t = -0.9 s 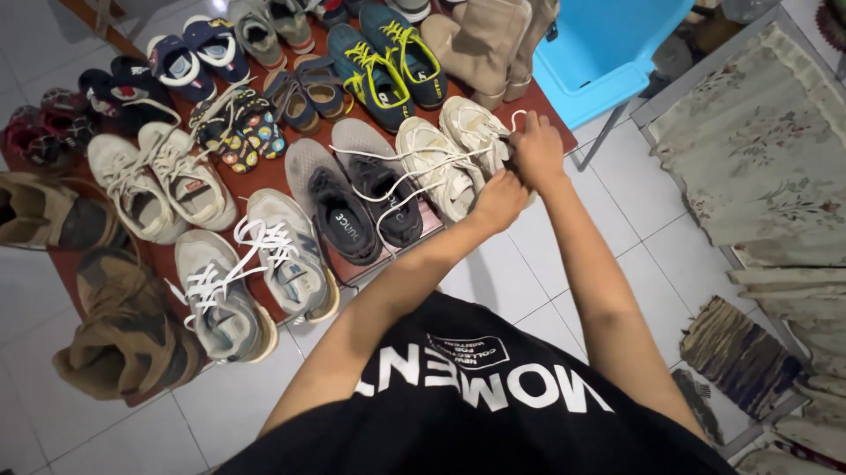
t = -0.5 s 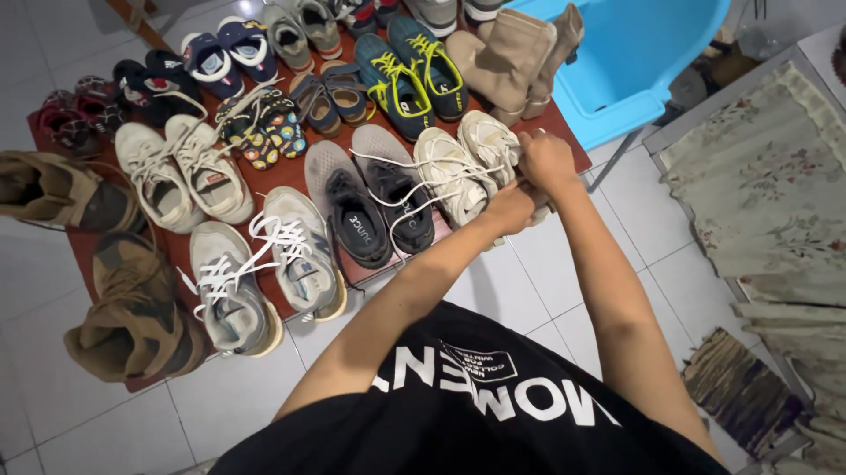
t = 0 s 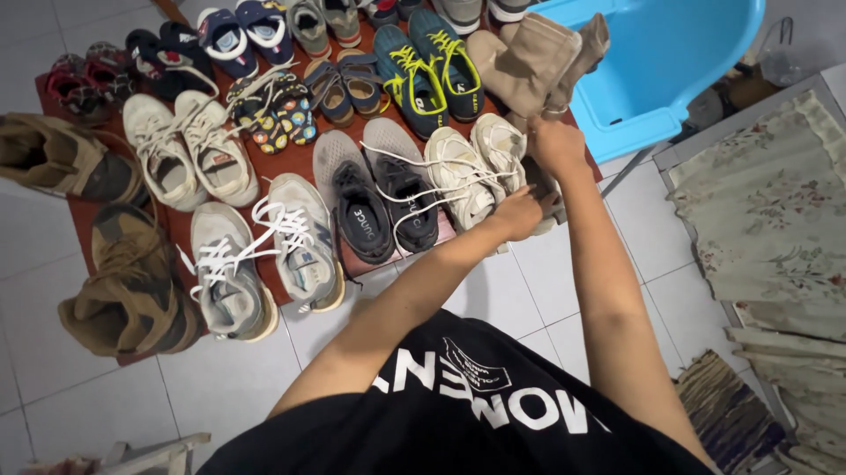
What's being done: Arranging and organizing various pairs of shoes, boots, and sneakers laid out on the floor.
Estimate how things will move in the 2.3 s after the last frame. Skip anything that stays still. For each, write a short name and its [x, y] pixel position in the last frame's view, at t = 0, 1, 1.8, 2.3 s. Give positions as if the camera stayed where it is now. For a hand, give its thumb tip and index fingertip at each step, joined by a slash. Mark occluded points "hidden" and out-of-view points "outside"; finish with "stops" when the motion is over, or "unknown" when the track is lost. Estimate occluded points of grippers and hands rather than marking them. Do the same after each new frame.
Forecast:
cream lace-up sneaker: [516, 169] [401, 157] hidden hidden
left hand: [533, 215]/[556, 190] [387, 338]/[391, 320] [263, 461]/[257, 454] [296, 429]/[291, 431]
right hand: [534, 134]/[532, 127] [356, 190]/[348, 178] outside outside

